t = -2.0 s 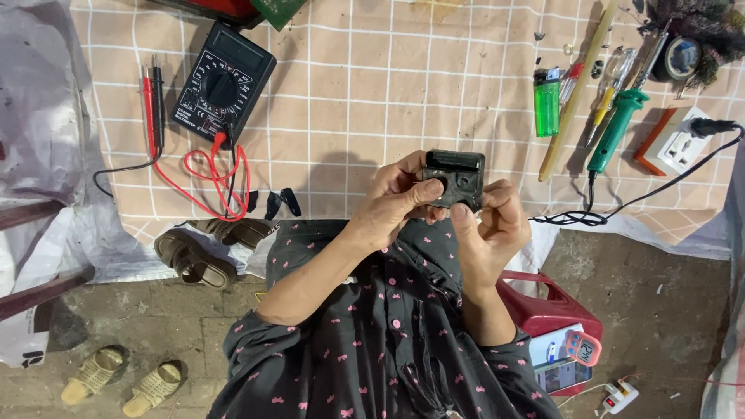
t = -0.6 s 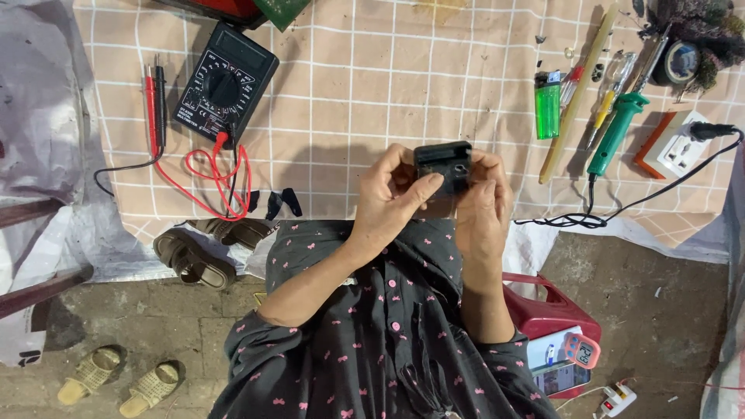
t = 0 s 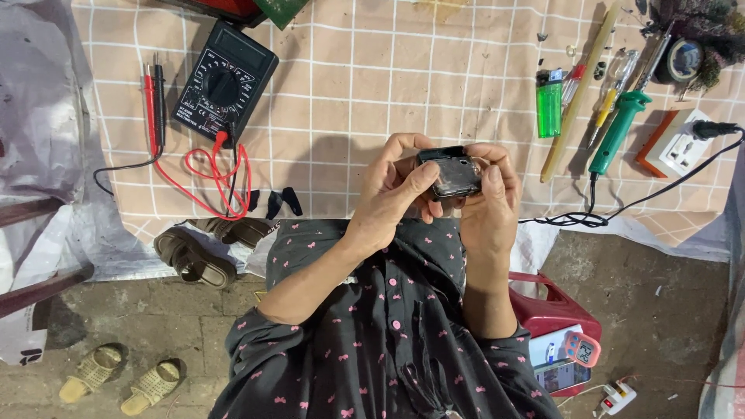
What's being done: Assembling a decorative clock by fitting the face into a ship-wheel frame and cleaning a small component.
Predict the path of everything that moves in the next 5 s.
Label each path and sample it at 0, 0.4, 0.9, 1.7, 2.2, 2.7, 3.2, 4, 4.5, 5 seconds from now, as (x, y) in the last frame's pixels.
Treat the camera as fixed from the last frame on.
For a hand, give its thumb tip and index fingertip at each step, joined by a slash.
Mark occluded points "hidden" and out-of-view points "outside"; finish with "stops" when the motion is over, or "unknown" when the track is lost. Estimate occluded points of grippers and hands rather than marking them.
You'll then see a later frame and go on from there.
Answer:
black square clock movement: (449, 173) (448, 168) (456, 164) (448, 154) (400, 107) (398, 110) (398, 109) (404, 113) (401, 101) (400, 103)
dark multicolored scouring cloth: (705, 28) (705, 28) (705, 28) (705, 28) (705, 28) (667, 64) (616, 112) (458, 145) (428, 111) (412, 139)
left hand: (436, 167)/(434, 146) (438, 170)/(431, 143) (448, 191)/(434, 140) (444, 182)/(431, 122) (403, 131)/(392, 112) (403, 137)/(395, 112) (404, 138)/(390, 104) (417, 143)/(404, 113) (389, 116)/(400, 103) (389, 118)/(391, 104)
right hand: (498, 166)/(476, 148) (495, 165)/(475, 148) (459, 185)/(462, 171) (458, 171)/(455, 178) outside unknown

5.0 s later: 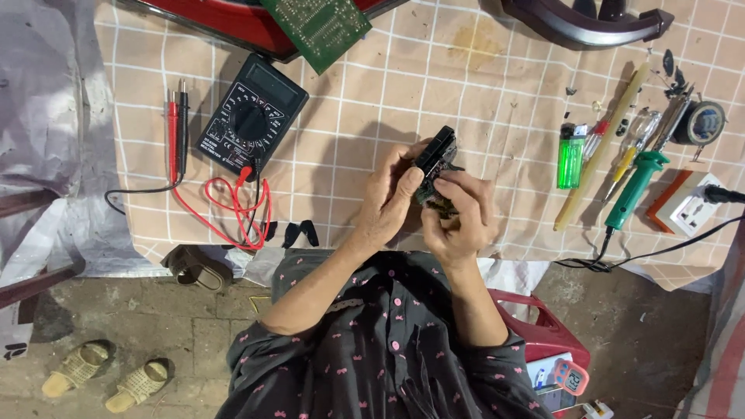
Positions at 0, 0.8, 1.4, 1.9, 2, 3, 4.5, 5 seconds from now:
black square clock movement: (434, 158) (435, 154) (436, 155) (436, 155) (433, 153) (446, 165) stops
dark multicolored scouring cloth: (443, 194) (456, 199) (459, 202) (461, 204) (448, 208) (515, 254) (464, 394) (465, 389)
left hand: (423, 172)/(424, 157) (424, 177)/(421, 162) (424, 178)/(426, 166) (427, 180)/(428, 174) (421, 178)/(423, 170) (445, 168)/(434, 138) (462, 347)/(457, 265) (438, 320)/(438, 289)
right hand: (437, 190)/(443, 178) (445, 186)/(445, 171) (451, 182)/(452, 167) (446, 184)/(449, 169) (443, 186)/(444, 173) (524, 221)/(516, 197) (462, 327)/(476, 276) (480, 304)/(523, 257)

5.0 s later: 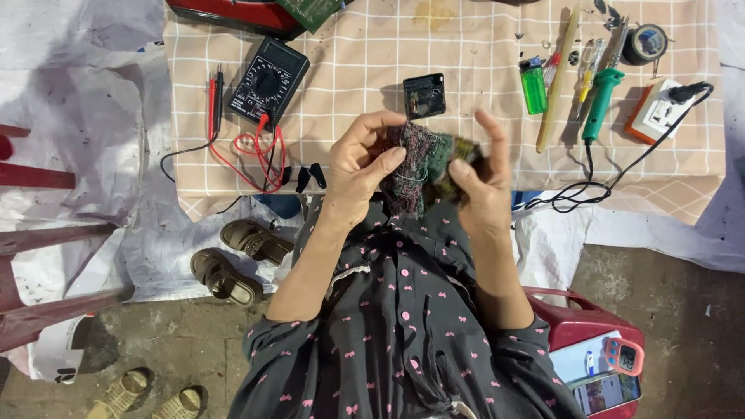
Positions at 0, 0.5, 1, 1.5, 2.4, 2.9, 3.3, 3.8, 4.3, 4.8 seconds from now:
dark multicolored scouring cloth: (426, 168) (428, 160) (438, 166) (451, 167) (439, 166) (435, 156) stops
left hand: (408, 150)/(402, 118) (398, 162)/(398, 138) (402, 157)/(407, 143) (435, 173)/(435, 138) (435, 165)/(432, 133) (430, 166)/(423, 142) (419, 164)/(423, 147) (412, 147)/(417, 150) (415, 159)/(417, 139) (412, 161)/(404, 113)
right hand: (453, 163)/(481, 117) (453, 168)/(466, 141) (473, 142)/(472, 145) (450, 138)/(454, 126) (434, 170)/(445, 152) (421, 175)/(447, 129) (420, 177)/(436, 137) (432, 155)/(419, 152) (429, 169)/(442, 152) (485, 160)/(487, 117)

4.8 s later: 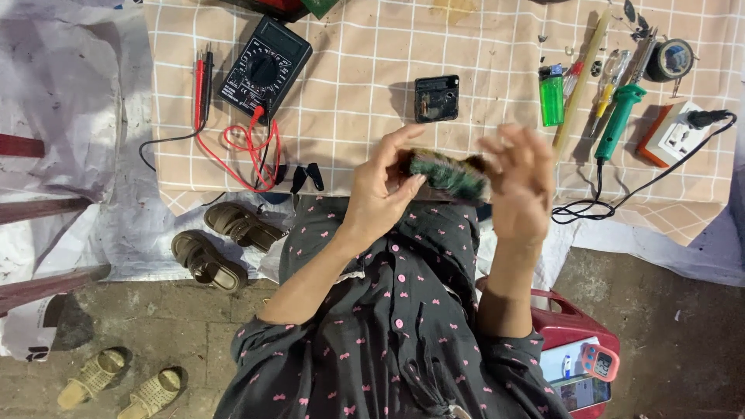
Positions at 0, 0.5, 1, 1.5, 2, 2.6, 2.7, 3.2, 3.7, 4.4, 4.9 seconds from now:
black square clock movement: (436, 98) (436, 98) (434, 91) (446, 82) (446, 82) (441, 85) (437, 87) (445, 90) (451, 95) (444, 95) (436, 97)
dark multicolored scouring cloth: (447, 176) (482, 147) (496, 105) (498, 88) (473, 79) (457, 92) (456, 89) (472, 83) (484, 76) (469, 92) (458, 93)
left hand: (424, 178)/(422, 127) (437, 166)/(437, 153) (425, 119)/(424, 60) (443, 108)/(440, 45) (442, 110)/(445, 48) (449, 111)/(447, 46) (449, 111)/(445, 48) (447, 116)/(444, 53) (448, 121)/(449, 51) (450, 124)/(452, 59) (452, 121)/(451, 59)
right hand: (506, 188)/(513, 140) (473, 144)/(491, 141) (488, 102)/(503, 87) (481, 77)/(497, 73) (471, 76)/(467, 59) (459, 88)/(452, 70) (456, 84)/(448, 64) (468, 90)/(462, 66) (484, 76)/(470, 53) (469, 92)/(458, 69) (459, 97)/(453, 70)

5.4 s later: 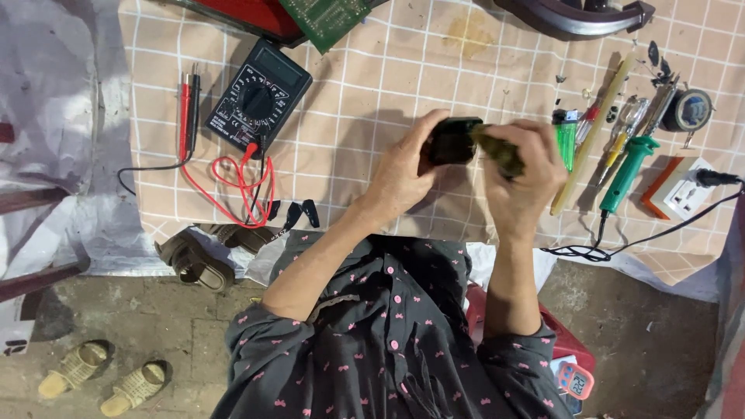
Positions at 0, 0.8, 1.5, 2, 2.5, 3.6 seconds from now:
black square clock movement: (452, 141) (462, 145) (461, 161) (446, 148) (451, 158) (444, 159)
dark multicolored scouring cloth: (499, 152) (474, 175) (499, 192) (481, 233) (473, 192) (496, 205)
left hand: (452, 171)/(453, 110) (462, 183)/(460, 123) (459, 181)/(468, 139) (460, 179)/(442, 118) (453, 188)/(452, 134) (433, 190)/(436, 123)
right hand: (486, 149)/(483, 131) (465, 168)/(465, 162) (482, 184)/(503, 181) (453, 229)/(478, 225) (458, 181)/(469, 169) (472, 196)/(483, 184)

